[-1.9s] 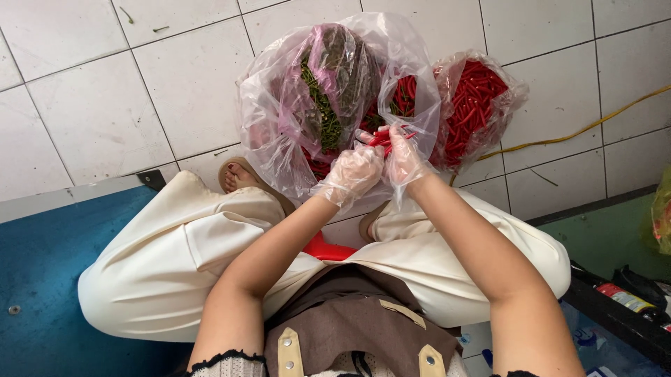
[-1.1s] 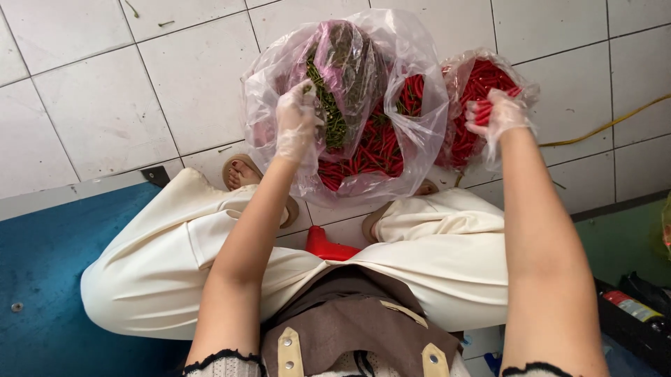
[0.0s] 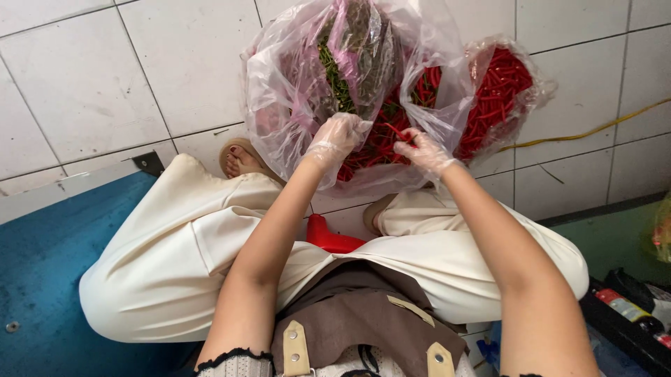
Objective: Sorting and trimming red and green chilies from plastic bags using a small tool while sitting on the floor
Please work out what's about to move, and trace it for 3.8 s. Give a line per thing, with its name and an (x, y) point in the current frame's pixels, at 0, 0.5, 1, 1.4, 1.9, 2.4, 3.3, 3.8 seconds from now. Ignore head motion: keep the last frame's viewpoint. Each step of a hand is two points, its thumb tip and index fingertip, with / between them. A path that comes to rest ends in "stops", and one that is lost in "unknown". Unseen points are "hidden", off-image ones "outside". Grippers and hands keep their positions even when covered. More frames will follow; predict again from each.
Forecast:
bunch of red chilies: (403, 136) (403, 136) (401, 123) (408, 125) (410, 139) (406, 138) (421, 122) (421, 119)
left hand: (362, 129)/(367, 131) (409, 136)/(407, 127) (395, 129)/(396, 117) (400, 137)/(393, 136) (400, 144)/(401, 144) (420, 128)/(415, 114) (393, 124)/(404, 124) (411, 148)/(406, 138)
right hand: (392, 148)/(398, 141) (400, 151)/(400, 144) (414, 112)/(411, 117) (401, 121)/(401, 127) (409, 111)/(409, 117) (388, 138)/(394, 144) (407, 119)/(405, 120) (423, 102)/(417, 113)

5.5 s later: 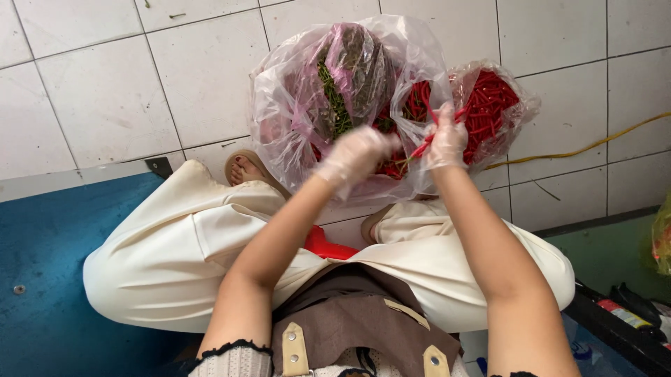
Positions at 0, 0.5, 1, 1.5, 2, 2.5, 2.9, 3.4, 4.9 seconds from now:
bunch of red chilies: (433, 131) (435, 132) (418, 137) (408, 137) (507, 120) hidden hidden hidden hidden
bunch of red chilies: hidden hidden hidden hidden hidden hidden hidden (405, 146) (404, 172)
left hand: (387, 143)/(385, 149) (401, 164)/(398, 160) (392, 143)/(393, 140) (404, 180)/(399, 183) (353, 128)/(341, 97) (342, 177)/(350, 170) (351, 181)/(344, 178) (385, 190)/(377, 189) (387, 182)/(393, 184)
right hand: (447, 103)/(436, 113) (457, 106)/(440, 114) (425, 105)/(414, 120) (412, 104)/(407, 123) (521, 98)/(506, 110) (387, 153)/(381, 147) (378, 181)/(379, 181) (392, 156)/(400, 155) (408, 181)/(398, 179)

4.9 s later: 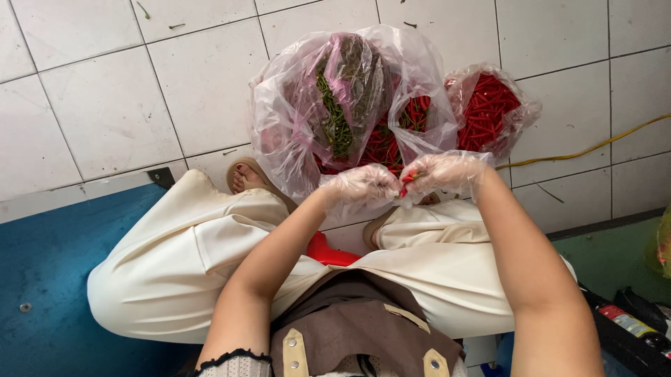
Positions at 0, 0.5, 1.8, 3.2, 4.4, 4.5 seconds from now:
bunch of red chilies: (407, 182) (407, 139) (393, 149) (411, 116) hidden hidden
left hand: (391, 193)/(397, 194) (393, 140)/(386, 101) (386, 170)/(390, 169) (392, 138)/(390, 142) (351, 126)/(353, 135) (350, 127)/(352, 137)
right hand: (411, 191)/(401, 189) (393, 148)/(401, 152) (393, 152)/(403, 152) (407, 114)/(399, 117) (354, 184)/(362, 179) (345, 196)/(355, 188)

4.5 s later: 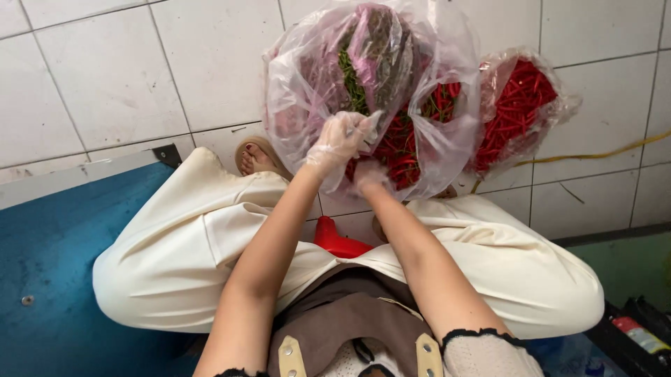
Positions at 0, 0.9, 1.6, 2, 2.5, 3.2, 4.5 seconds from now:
bunch of red chilies: hidden (413, 135) (408, 133) (424, 123) (426, 119) (434, 127) (433, 126)
left hand: (366, 116)/(367, 126) (407, 143)/(402, 145) (415, 158)/(414, 152) (393, 124)/(395, 125) (405, 139)/(404, 147) (372, 107)/(371, 113) (379, 110)/(364, 92)
right hand: (351, 184)/(361, 176) (413, 156)/(411, 153) (409, 131)/(400, 125) (416, 121)/(411, 121) (428, 108)/(425, 111) (446, 99)/(431, 112) (442, 98)/(436, 116)

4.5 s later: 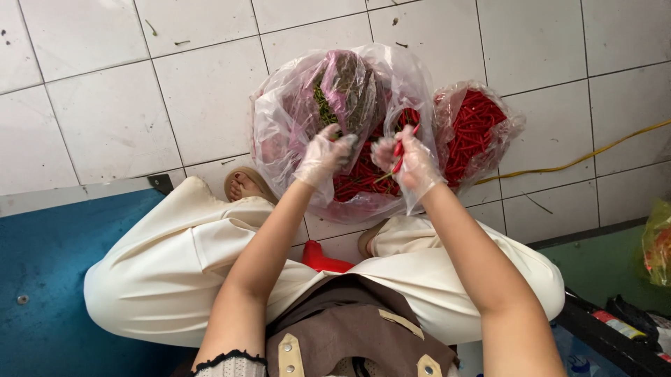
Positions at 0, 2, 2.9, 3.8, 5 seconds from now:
bunch of red chilies: (401, 150) (418, 135) (391, 144) hidden hidden
left hand: (352, 140)/(338, 126) (387, 180)/(385, 158) (373, 157)/(377, 154) (350, 197)/(353, 196) (380, 187)/(368, 184)
right hand: (405, 125)/(402, 141) (428, 114)/(418, 131) (388, 136)/(381, 148) (478, 115)/(480, 115) (389, 195)/(389, 191)

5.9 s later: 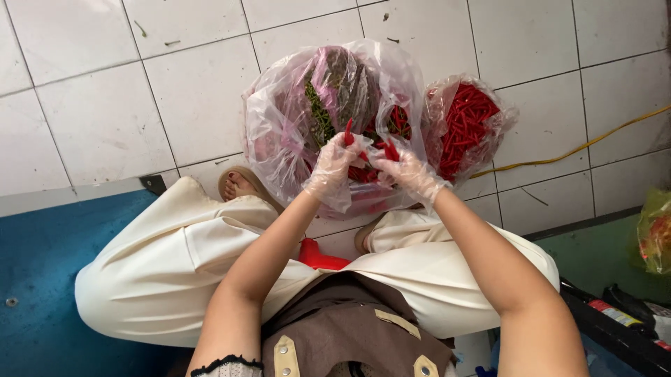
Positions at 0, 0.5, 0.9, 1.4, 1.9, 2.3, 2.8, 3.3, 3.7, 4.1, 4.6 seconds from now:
bunch of red chilies: (386, 151) (381, 144) (387, 141) (403, 141) (404, 145) (417, 136) (410, 138) (392, 149) (383, 159) (384, 153) (378, 160)
left hand: (358, 143)/(354, 142) (378, 155)/(380, 147) (374, 151)/(374, 148) (376, 170)/(373, 166) (377, 171)/(389, 163) (395, 180)/(393, 169) (388, 187)/(392, 185) (375, 135)/(376, 128) (381, 155)/(372, 164) (350, 126)/(356, 128) (396, 158)/(391, 166)
right hand: (376, 163)/(377, 156) (374, 158)/(378, 147) (382, 144)/(383, 143) (387, 140)/(387, 144) (400, 143)/(394, 147) (405, 126)/(405, 133) (401, 131)/(401, 147) (375, 154)/(379, 161) (369, 168)/(380, 178) (368, 157)/(373, 165) (373, 184)/(366, 184)

